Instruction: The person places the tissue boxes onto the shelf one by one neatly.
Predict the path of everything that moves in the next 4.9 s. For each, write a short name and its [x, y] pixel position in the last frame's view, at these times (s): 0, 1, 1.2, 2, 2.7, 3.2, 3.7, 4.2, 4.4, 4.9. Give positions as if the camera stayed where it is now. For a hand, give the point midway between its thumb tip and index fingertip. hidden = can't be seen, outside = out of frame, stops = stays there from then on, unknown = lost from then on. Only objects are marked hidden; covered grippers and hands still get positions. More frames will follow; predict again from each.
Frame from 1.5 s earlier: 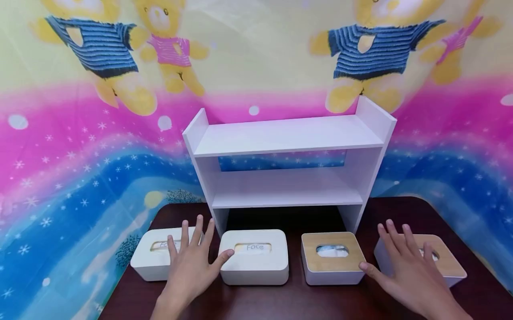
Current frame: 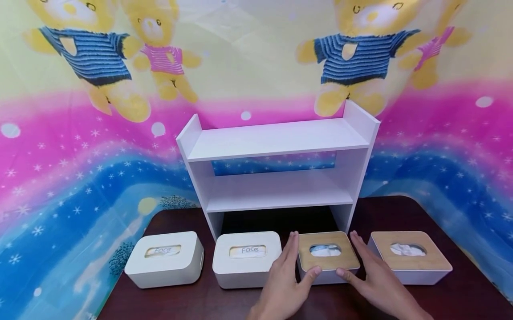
white tissue box with wooden lid: [327, 257] [326, 256] [327, 256] [330, 236] [322, 200] [317, 184] [318, 180] stops
left hand: [312, 248] [307, 260] [308, 261] [309, 241] [299, 205] [296, 186] [298, 179] [298, 177] [297, 177] [263, 199]
right hand: [345, 250] [349, 259] [350, 260] [360, 237] [353, 201] [347, 183] [347, 177] [348, 174] [349, 173] [342, 198]

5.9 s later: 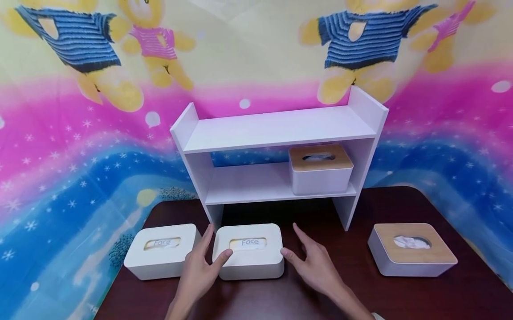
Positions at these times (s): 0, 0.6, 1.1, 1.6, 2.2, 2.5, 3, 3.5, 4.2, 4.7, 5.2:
cream white tissue box: [248, 251] [248, 252] [249, 252] [250, 252] [252, 242] [252, 235] [250, 225] [246, 212] [245, 189] [244, 179] [244, 174]
left hand: [224, 237] [223, 250] [226, 255] [226, 259] [226, 245] [223, 239] [218, 230] [212, 216] [213, 191] [212, 182] [214, 175]
right hand: [290, 235] [280, 247] [278, 251] [279, 251] [285, 240] [285, 233] [285, 223] [282, 208] [282, 185] [277, 174] [273, 171]

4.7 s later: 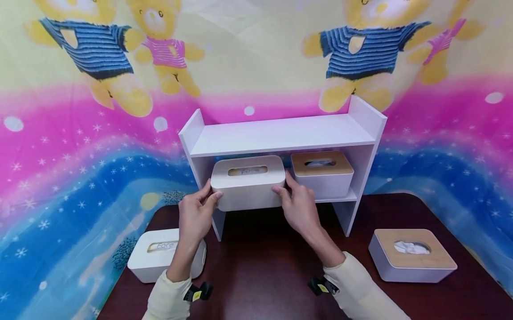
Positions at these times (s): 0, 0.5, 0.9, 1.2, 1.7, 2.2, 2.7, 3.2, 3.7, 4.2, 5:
cream white tissue box: [165, 255] [165, 255] [165, 255] [165, 255] [165, 255] [165, 255] [165, 255] [165, 255] [167, 252] [175, 255] [193, 260]
left hand: [218, 185] [219, 178] [220, 178] [220, 179] [213, 200] [190, 226] [157, 244] [135, 250] [137, 258] [151, 264] [163, 271]
right hand: [280, 178] [276, 175] [279, 172] [278, 175] [277, 203] [262, 231] [241, 239] [218, 246] [197, 253] [203, 254] [223, 257]

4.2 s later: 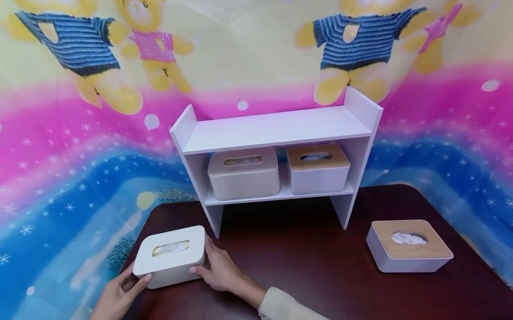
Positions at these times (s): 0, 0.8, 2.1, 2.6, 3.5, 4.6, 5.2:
cream white tissue box: [171, 256] [189, 260] [247, 245] [246, 239] [247, 224] [241, 192] [234, 176]
left hand: [147, 265] [160, 272] [217, 251] [216, 246] [213, 228] [204, 195] [192, 176]
right hand: [200, 253] [220, 255] [279, 243] [281, 236] [285, 221] [284, 186] [281, 164]

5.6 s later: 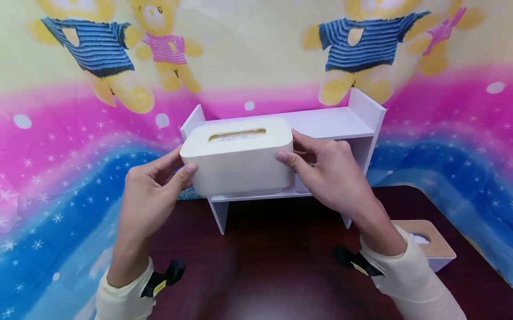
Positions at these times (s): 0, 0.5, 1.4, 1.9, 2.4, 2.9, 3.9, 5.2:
cream white tissue box: [239, 156] [238, 124] [239, 113] stops
left hand: [194, 153] [193, 121] [201, 106] [202, 107] [200, 108] [206, 137] [273, 210] [344, 241]
right hand: [286, 143] [279, 110] [271, 101] [272, 105] [279, 106] [299, 138] [370, 211] [450, 239]

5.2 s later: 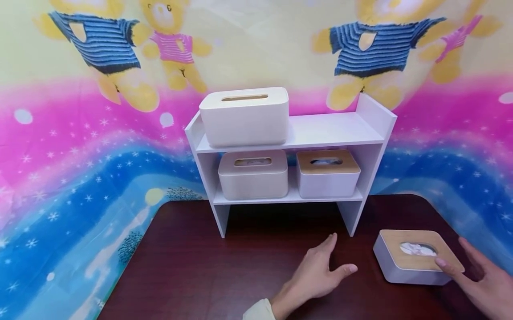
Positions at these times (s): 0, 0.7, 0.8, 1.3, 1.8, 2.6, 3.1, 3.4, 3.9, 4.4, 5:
white tissue box with wooden lid: [417, 256] [417, 256] [417, 256] [419, 256] [417, 257] [388, 253] [359, 248] [341, 245] [326, 245] [325, 235] [329, 216]
left hand: [349, 249] [381, 256] [384, 256] [394, 261] [399, 263] [374, 259] [336, 248] [318, 246] [301, 248] [298, 238] [299, 218]
right hand: [459, 250] [454, 260] [452, 260] [448, 263] [444, 269] [418, 258] [386, 249] [368, 247] [354, 246] [355, 234] [361, 215]

